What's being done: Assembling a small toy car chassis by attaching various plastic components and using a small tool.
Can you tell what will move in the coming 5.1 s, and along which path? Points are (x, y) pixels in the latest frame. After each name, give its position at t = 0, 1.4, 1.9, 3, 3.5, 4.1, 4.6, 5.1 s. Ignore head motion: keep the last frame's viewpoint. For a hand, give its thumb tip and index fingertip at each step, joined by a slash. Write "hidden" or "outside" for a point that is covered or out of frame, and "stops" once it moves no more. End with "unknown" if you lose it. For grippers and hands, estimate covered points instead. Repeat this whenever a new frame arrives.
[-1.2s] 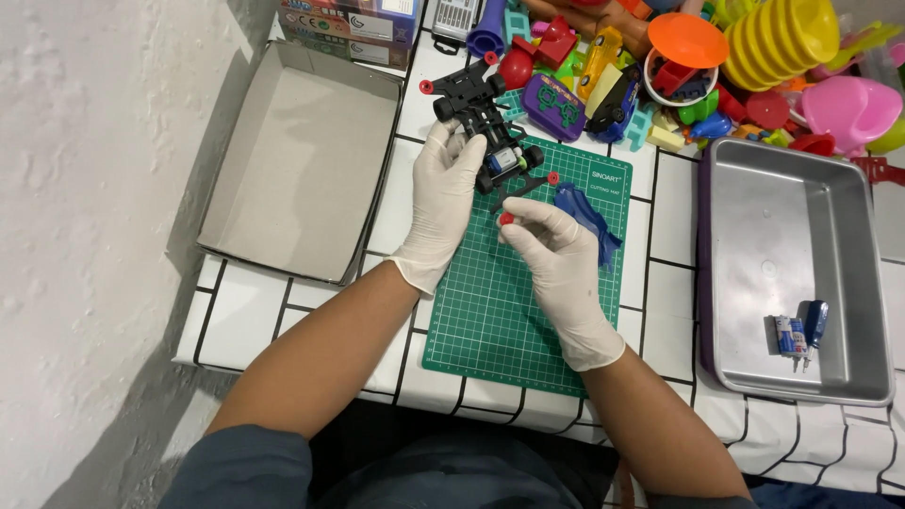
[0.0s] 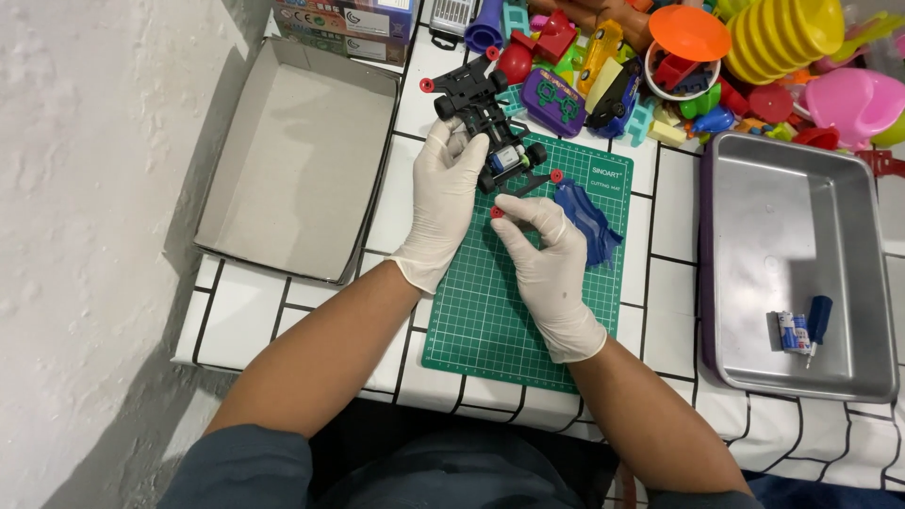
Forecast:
black toy car chassis: (486, 122) (488, 123) (489, 124) (490, 127) (491, 126) (500, 134) (506, 149) (514, 152)
blue toy car body shell: (590, 222) (590, 222) (590, 222) (582, 225) (574, 253) (577, 253) (581, 259) (619, 234)
left hand: (485, 137)/(474, 109) (489, 137)/(479, 110) (490, 137)/(479, 110) (488, 133)/(478, 101) (487, 132)/(477, 101) (499, 139)/(489, 103) (501, 140)/(494, 102) (498, 144)/(496, 102)
right hand: (493, 221)/(502, 196) (489, 221)/(500, 200) (486, 223)/(496, 200) (603, 234)/(610, 234) (553, 286)/(584, 250) (560, 293)/(597, 232) (559, 305)/(599, 235) (595, 269)/(623, 230)

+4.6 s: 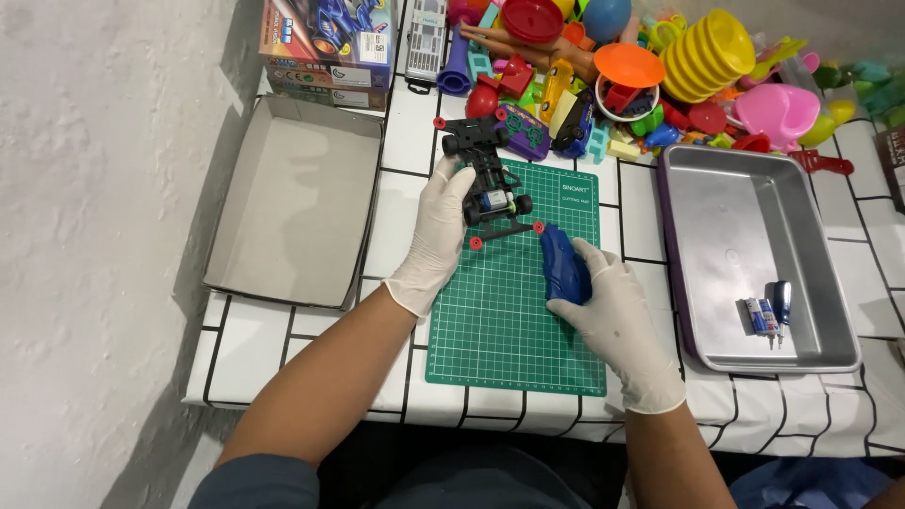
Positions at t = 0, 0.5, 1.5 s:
blue toy car body shell: (563, 266) (593, 240) (565, 245)
right hand: (548, 310)/(576, 243) (576, 273)/(596, 236) (554, 287)/(590, 237)

